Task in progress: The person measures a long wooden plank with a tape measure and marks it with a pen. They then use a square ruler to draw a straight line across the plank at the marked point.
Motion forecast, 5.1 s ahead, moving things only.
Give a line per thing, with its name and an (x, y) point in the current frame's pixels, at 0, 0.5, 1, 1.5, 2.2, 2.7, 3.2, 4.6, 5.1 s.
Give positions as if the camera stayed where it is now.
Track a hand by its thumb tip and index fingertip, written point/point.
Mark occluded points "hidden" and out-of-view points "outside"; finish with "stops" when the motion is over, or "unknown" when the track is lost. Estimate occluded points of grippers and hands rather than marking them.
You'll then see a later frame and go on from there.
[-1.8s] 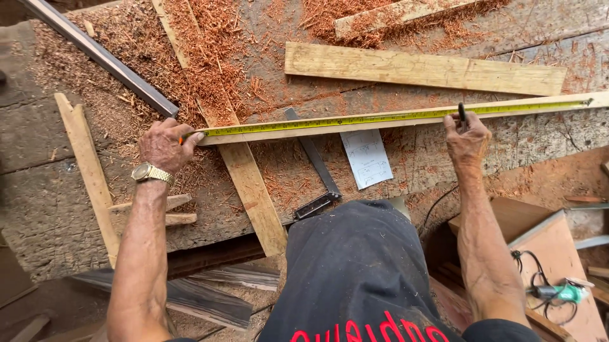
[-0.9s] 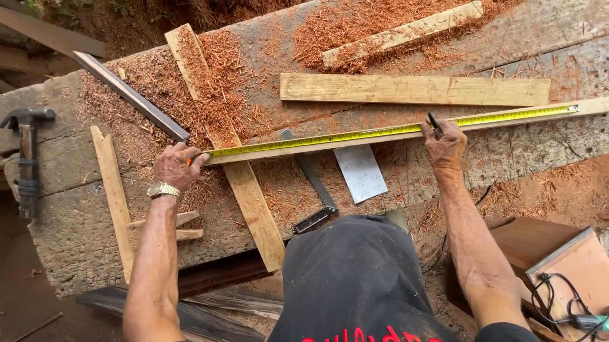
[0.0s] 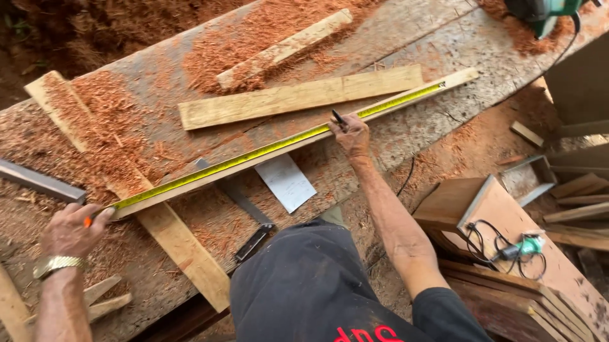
orange tape measure with yellow blade: (89, 221) (86, 219) (84, 218) (88, 218) (88, 216) (91, 215) (83, 209) stops
pen with black cap: (339, 120) (336, 112) (340, 104) (339, 105) (335, 108) (192, 203) (177, 205) stops
right hand: (328, 122)/(334, 117) (326, 118)/(330, 111) (331, 121)/(336, 112) (331, 122)/(338, 112) (329, 122)/(337, 121) (177, 199)/(172, 200) (161, 198)/(161, 194) (160, 196)/(158, 191) (157, 195)/(159, 192)

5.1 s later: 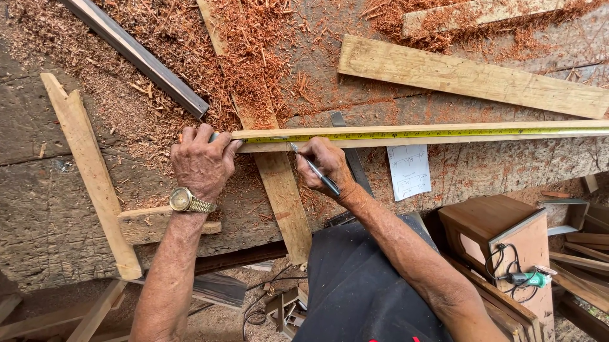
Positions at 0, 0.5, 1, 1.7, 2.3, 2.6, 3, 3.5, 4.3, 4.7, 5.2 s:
orange tape measure with yellow blade: (215, 138) (215, 138) (215, 138) (220, 138) (220, 131) (283, 180) (297, 177) (332, 167) (340, 183) stops
pen with black cap: (318, 172) (324, 164) (321, 166) (368, 193) (387, 201) (399, 220) (486, 235) (472, 235) (315, 148) (307, 155) (307, 156)
metal square ruler with black handle: (359, 173) (359, 173) (359, 173) (359, 167) (374, 178) (391, 193) (475, 195) (528, 203) (304, 114) (301, 104) (300, 101)
left hand: (243, 145)/(228, 137) (242, 146)/(226, 141) (245, 144)/(229, 139) (240, 140)/(225, 136) (234, 135)/(227, 131) (300, 180)/(292, 179) (335, 183)/(323, 187) (368, 185)/(366, 164) (307, 154)/(310, 152) (302, 148)/(301, 146) (300, 147)/(300, 147)
right hand: (301, 155)/(306, 153) (304, 150)/(310, 152) (302, 151)/(309, 151) (361, 201)/(377, 193) (377, 211)/(377, 207) (388, 233)/(390, 230) (461, 230)/(455, 234) (435, 237)/(449, 210) (312, 177)/(318, 129) (312, 171)/(300, 139) (326, 157)/(299, 137)

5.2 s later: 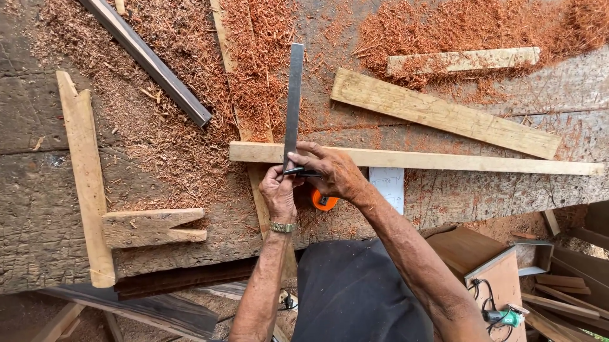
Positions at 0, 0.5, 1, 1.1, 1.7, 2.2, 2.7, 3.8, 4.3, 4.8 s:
orange tape measure with yellow blade: (324, 199) (324, 199) (324, 199) (324, 199) (324, 199) (327, 196) (330, 192) (401, 274) (435, 267) (435, 247)
pen with black cap: (296, 171) (296, 171) (262, 181) (274, 172) (276, 189) (252, 206) (260, 218) (330, 219) stops
metal square ruler with black handle: (292, 123) (301, 123) (299, 124) (298, 126) (297, 126) (300, 170) (272, 202) (316, 225) stops
left hand: (290, 165)/(290, 166) (300, 172)/(289, 169) (256, 191)/(254, 187) (278, 177)/(272, 177) (282, 192)/(276, 193) (264, 201)/(262, 203) (274, 209)/(275, 211) (414, 288)/(428, 269) (490, 294)/(469, 250) (459, 254)/(457, 235)
right hand: (313, 175)/(289, 155) (304, 188)/(298, 154) (320, 170)/(296, 157) (320, 178)/(296, 157) (318, 172)/(294, 156) (313, 207)/(303, 202) (329, 213)/(325, 199) (436, 279)/(423, 267) (461, 269)/(453, 255) (501, 250)/(492, 237)

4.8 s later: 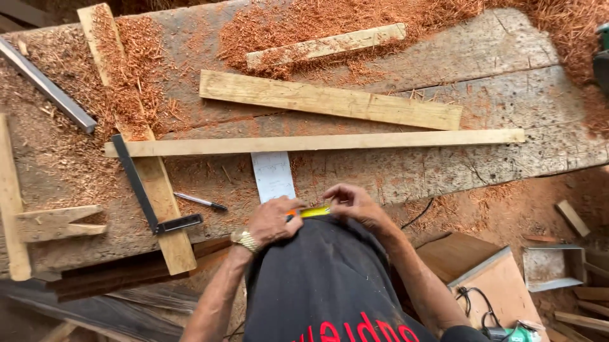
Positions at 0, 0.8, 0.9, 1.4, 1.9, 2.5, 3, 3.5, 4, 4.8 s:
orange tape measure with yellow blade: (291, 217) (77, 236) (81, 229) (189, 152) (264, 134) (279, 143) (298, 139) (290, 137) (237, 140) (211, 142)
pen with black cap: (201, 201) (209, 192) (208, 187) (362, 211) (472, 255) (495, 131) (505, 131) (508, 132) stops
left hand: (298, 218)/(303, 201) (90, 231)/(88, 221) (95, 226)/(97, 211) (202, 154)/(198, 148) (271, 137)/(263, 129) (260, 145)/(255, 137) (272, 143)/(265, 137) (290, 139)/(276, 137) (246, 144)/(232, 137) (222, 150)/(210, 143)
right hand: (331, 210)/(327, 198) (218, 192)/(223, 187) (218, 185)/(224, 187) (358, 213)/(363, 192) (472, 238)/(463, 240) (473, 141)/(473, 136) (485, 141)/(482, 139) (491, 132)/(491, 130) (493, 140)/(493, 136) (495, 141)/(495, 138)

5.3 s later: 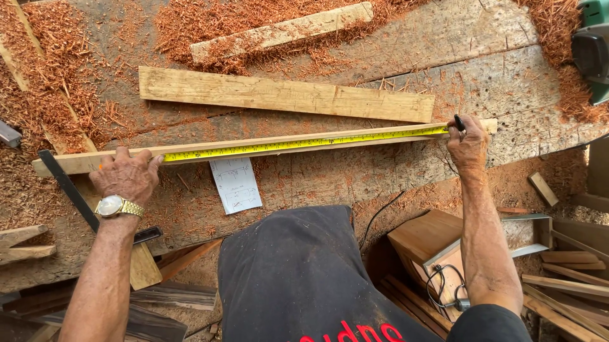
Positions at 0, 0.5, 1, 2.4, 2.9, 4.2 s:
orange tape measure with yellow blade: (141, 161) (144, 162) (138, 162) (128, 169) stops
pen with black cap: (460, 123) (459, 124) (454, 125) (300, 172) (308, 166) (303, 169)
right hand: (452, 127)/(451, 124) (450, 128)/(451, 124) (447, 128)/(447, 125) (283, 173)/(285, 167) (295, 159)/(295, 152) (287, 158)/(292, 157)

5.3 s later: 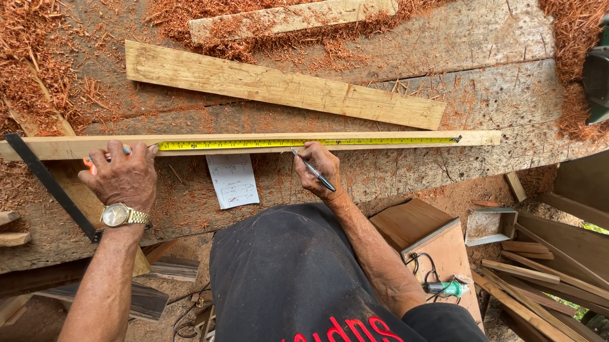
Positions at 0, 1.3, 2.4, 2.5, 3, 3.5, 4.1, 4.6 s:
pen with black cap: (314, 171) (315, 168) (369, 138) (366, 141) (365, 143) (365, 143) (367, 139) (369, 138)
left hand: (153, 151)/(137, 162) (155, 151)/(139, 160) (161, 146)/(144, 153) stops
right hand: (297, 157)/(302, 158) (297, 156)/(302, 155) (353, 140)/(362, 134) (353, 141)/(360, 134) (354, 138)/(364, 140) (355, 138)/(367, 143) stops

